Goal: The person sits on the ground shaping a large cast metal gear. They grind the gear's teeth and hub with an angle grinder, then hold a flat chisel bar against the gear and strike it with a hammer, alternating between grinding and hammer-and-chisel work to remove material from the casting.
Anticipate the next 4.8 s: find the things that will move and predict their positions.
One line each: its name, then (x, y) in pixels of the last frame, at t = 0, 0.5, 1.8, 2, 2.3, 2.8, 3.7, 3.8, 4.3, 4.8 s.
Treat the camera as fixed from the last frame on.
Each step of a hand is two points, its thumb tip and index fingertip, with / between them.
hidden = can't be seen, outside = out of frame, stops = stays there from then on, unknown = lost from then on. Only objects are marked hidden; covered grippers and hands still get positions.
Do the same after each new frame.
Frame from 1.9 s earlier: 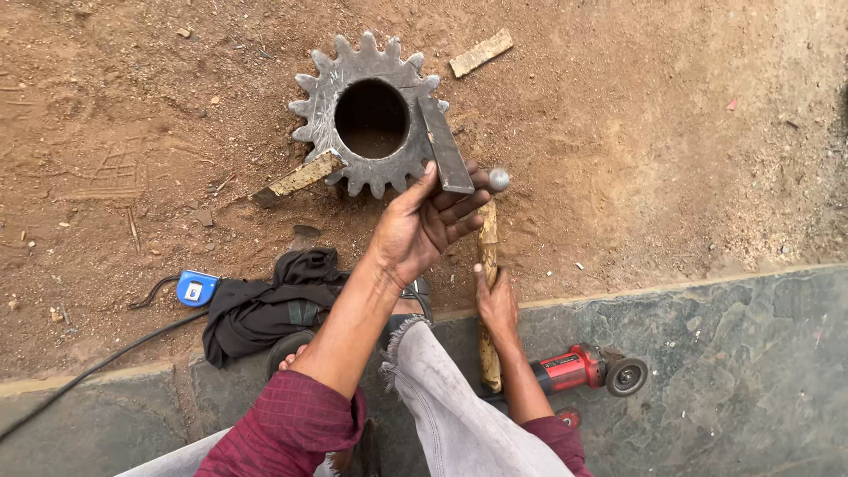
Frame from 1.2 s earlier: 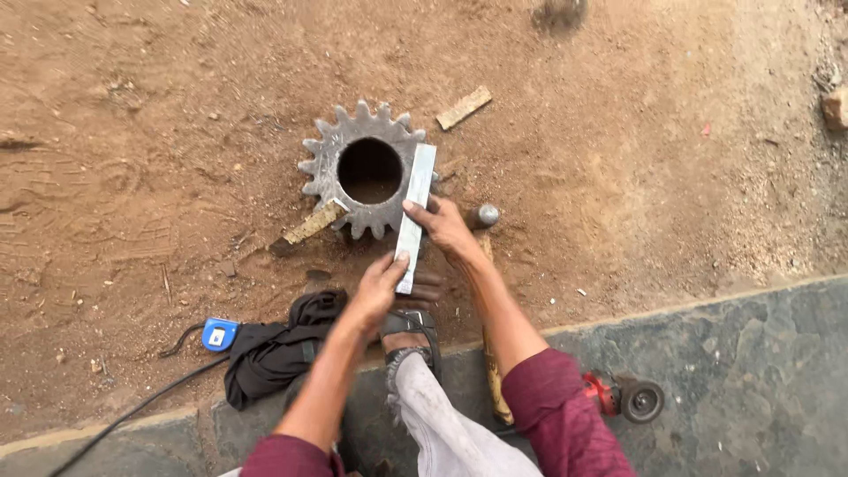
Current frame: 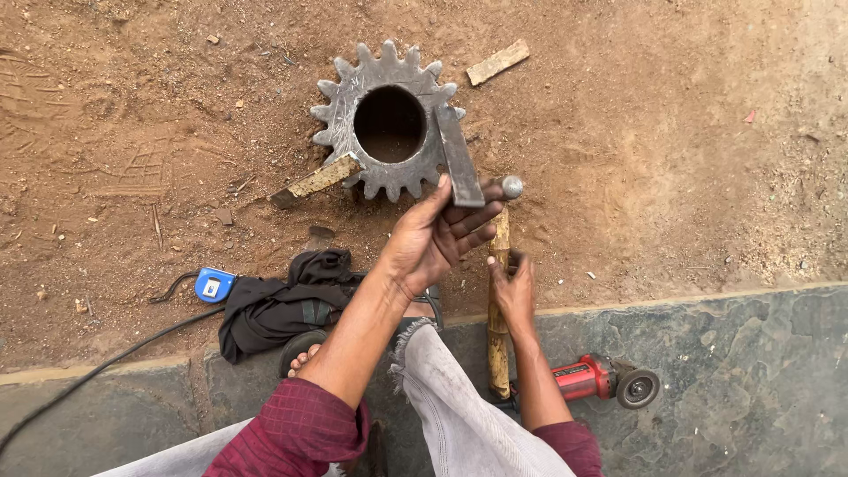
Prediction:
dark gray flat metal bar: (457, 155) (413, 166) (440, 170) (429, 169) (437, 180) (454, 142) (474, 138) (474, 137) (469, 143) (445, 149)
sledgehammer with wooden handle: (500, 272) (493, 265) (521, 209) (512, 238) (499, 253) (501, 253) (504, 260) stops
left hand: (438, 181)/(480, 187) (408, 203)/(387, 222) (432, 197)/(408, 224) (431, 199)/(416, 223) (416, 200)/(448, 207) (437, 169)/(471, 176) (466, 165)/(483, 183) (468, 164)/(487, 184) (453, 176)/(470, 198) (417, 215)/(404, 215)
right hand: (489, 256)/(509, 252) (507, 228)/(470, 249) (521, 223)/(504, 240) (514, 226)/(503, 251) (491, 229)/(493, 259) (493, 231)/(494, 253) (497, 234)/(500, 259) (497, 234)/(499, 263) (498, 232)/(500, 258) (501, 243)/(494, 266)

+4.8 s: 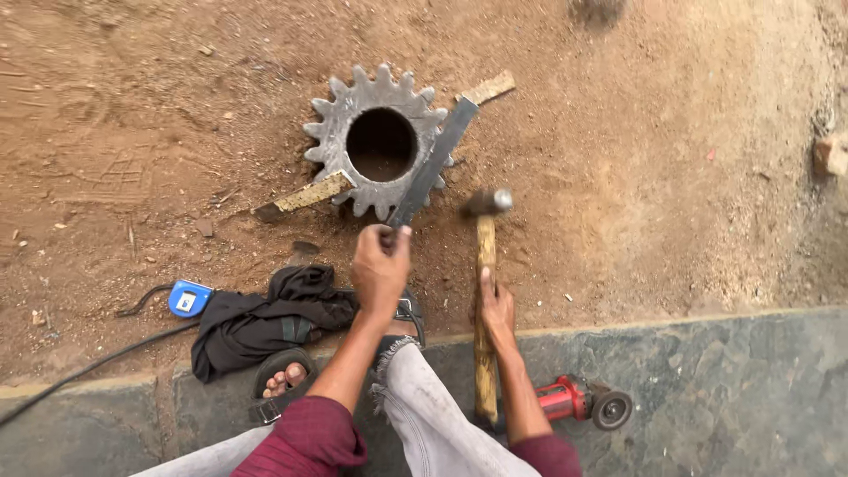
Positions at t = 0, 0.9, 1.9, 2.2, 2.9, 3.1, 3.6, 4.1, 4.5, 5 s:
dark gray flat metal bar: (431, 168) (429, 160) (417, 154) (416, 160) (450, 159) (453, 156) (425, 190) (410, 190) (413, 188) (430, 192)
sledgehammer with wooden handle: (486, 281) (485, 266) (483, 299) (484, 299) (487, 299) (488, 298) (485, 298) (533, 253) (482, 239) (478, 289)
left hand: (401, 232)/(388, 232) (408, 210)/(390, 206) (416, 178)/(434, 187) (412, 192)/(429, 201) (446, 193)/(467, 213) (445, 187)/(466, 203) (409, 229)/(428, 248) (397, 212)/(404, 243) (398, 206)/(394, 214) (416, 216)/(446, 225)
right hand: (484, 263)/(475, 285) (482, 267)/(478, 290) (479, 281)/(477, 310) (483, 284)/(478, 309) (480, 275)/(488, 292) (483, 279)/(481, 309) (482, 278)/(485, 297) (526, 299)/(503, 289) (467, 247)/(478, 252) (475, 272)/(470, 294)

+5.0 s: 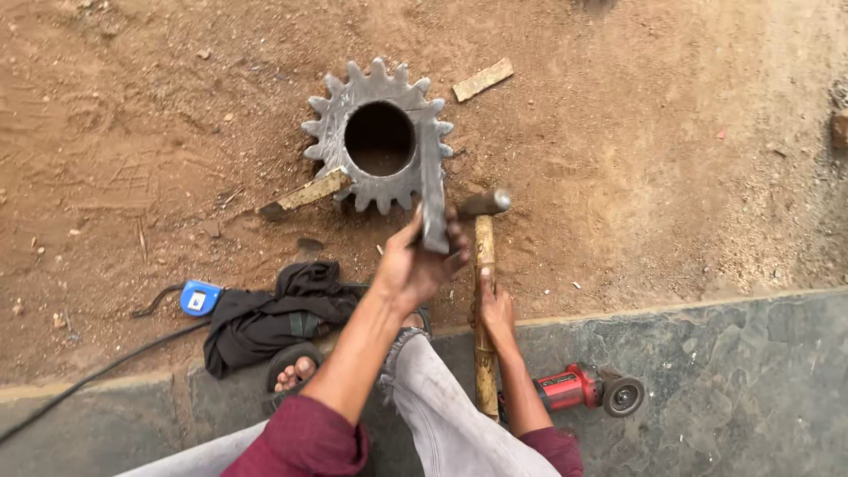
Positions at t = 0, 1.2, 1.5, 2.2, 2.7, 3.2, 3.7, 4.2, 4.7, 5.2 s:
dark gray flat metal bar: (432, 186) (420, 177) (423, 173) (415, 192) (427, 209) (458, 175) (469, 172) (463, 173) (458, 178) (442, 181)
sledgehammer with wooden handle: (485, 281) (489, 282) (591, 275) (463, 213) (491, 286) (485, 289) (483, 306) stops
left hand: (418, 210)/(449, 217) (413, 209)/(424, 232) (419, 205)/(424, 229) (408, 215)/(414, 240) (409, 238)/(440, 247) (449, 196)/(479, 210) (457, 198)/(484, 205) (453, 197)/(479, 204) (398, 206)/(399, 196) (428, 227)/(458, 240)
right hand: (482, 264)/(478, 286) (493, 281)/(484, 299) (537, 307)/(526, 280) (477, 225)/(486, 223) (487, 264)/(483, 294) (481, 271)/(494, 282) (490, 190)/(477, 170) (485, 182)/(458, 159) (436, 184)/(446, 169) (455, 180)/(449, 187)

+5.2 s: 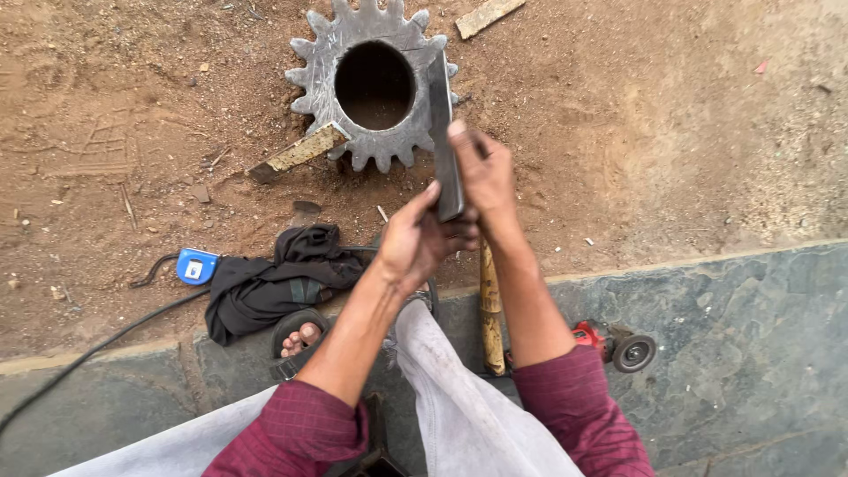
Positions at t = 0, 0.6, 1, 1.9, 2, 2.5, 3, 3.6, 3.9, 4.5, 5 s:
dark gray flat metal bar: (444, 135) (459, 115) (463, 118) (429, 108) (425, 83) (431, 80) (435, 56) (418, 120) (427, 137) (452, 122) (464, 137)
sledgehammer with wooden handle: (489, 272) (489, 272) (489, 272) (489, 272) (489, 272) (490, 246) (474, 176) (507, 238) (524, 223) stops
left hand: (430, 187)/(462, 200) (445, 142)/(488, 155) (446, 145)/(489, 160) (395, 183)/(387, 183) (397, 173)/(389, 171) (422, 152)/(402, 143) (417, 160)/(412, 154) (376, 180)/(367, 184) (408, 194)/(423, 204) (447, 159)/(464, 173) (449, 151)/(468, 170)
right hand: (458, 134)/(452, 142) (472, 131)/(439, 122) (473, 129)/(440, 123) (420, 145)/(422, 132) (424, 134)/(427, 132) (468, 214)/(495, 206) (460, 188)/(482, 162) (478, 208)/(503, 193) (446, 164)/(417, 165) (463, 133)/(434, 126) (472, 131)/(443, 131)

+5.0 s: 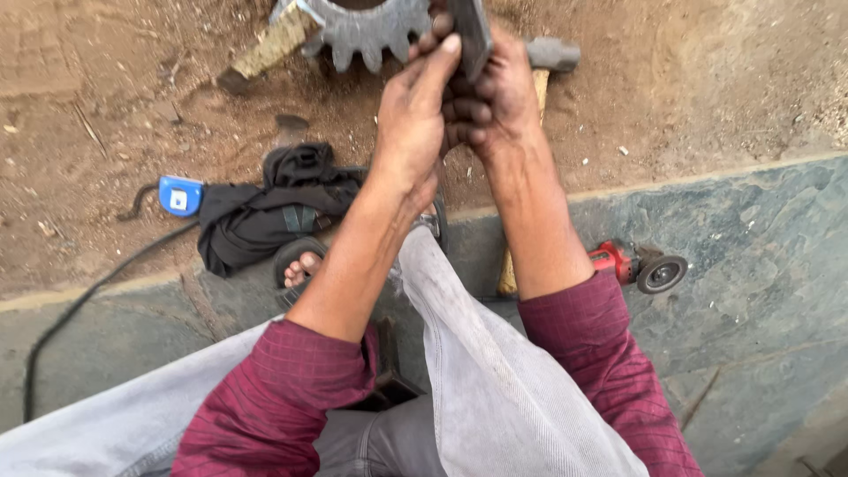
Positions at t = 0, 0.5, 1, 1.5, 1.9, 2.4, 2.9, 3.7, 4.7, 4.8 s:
dark gray flat metal bar: (469, 29) (621, 53) stops
sledgehammer with wooden handle: (538, 106) (538, 106) (521, 162) (522, 162) (524, 162) (524, 161) (499, 172) (520, 116) (505, 124) (503, 148)
yellow-painted flat metal bar: (270, 48) (281, 61) (390, 41) (401, 32) outside outside (420, 3) outside (423, 47) (425, 48)
left hand: (449, 49)/(474, 73) (282, 92)/(219, 38) (381, 110)/(373, 96) (385, 91)/(409, 106) (414, 23)/(455, 56) (419, 46)/(450, 89) (408, 70)/(419, 93) (442, 66)/(439, 90) (413, 100)/(407, 120) (414, 101)/(407, 118)
right hand: (479, 20)/(443, 22) (604, 108)/(622, 98) (496, 164)/(527, 153) (490, 166)/(525, 155) (499, 166)/(526, 160) (501, 159)/(519, 151) (509, 133)/(507, 152) (580, 108)/(560, 110) (522, 101)/(518, 115) (527, 113)/(522, 134)

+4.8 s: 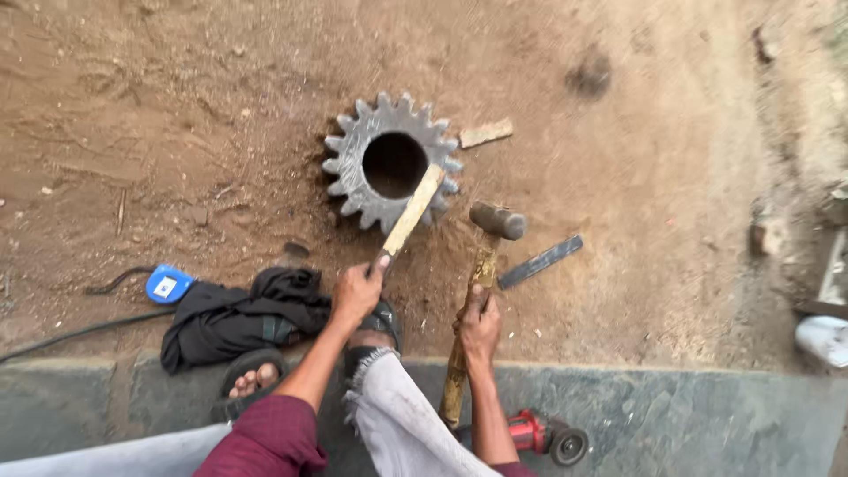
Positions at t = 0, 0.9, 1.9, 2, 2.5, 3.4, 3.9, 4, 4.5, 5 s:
sledgehammer with wooden handle: (478, 289) (457, 324) (481, 300) (442, 249) (458, 314) stops
yellow-painted flat metal bar: (408, 219) (448, 181) (410, 195) (411, 190) (411, 217) (445, 187) (456, 185) (457, 187) (460, 187) (416, 212)
left hand: (388, 253)/(376, 265) (440, 205)/(468, 233) (388, 233)/(391, 259) (390, 235)/(394, 256) (385, 254)/(420, 263) (426, 208)/(471, 217) (443, 209)/(456, 230) (446, 212)/(458, 232) (453, 211)/(465, 233) (392, 238)/(391, 256)
right hand: (476, 282)/(469, 300) (457, 288)/(460, 297) (466, 316)/(457, 307) (435, 269)/(449, 272) (457, 283)/(459, 296) (458, 294)/(452, 313) (458, 295)/(454, 313) (459, 295)/(455, 315) (461, 295)/(455, 314) (462, 301)/(450, 320)

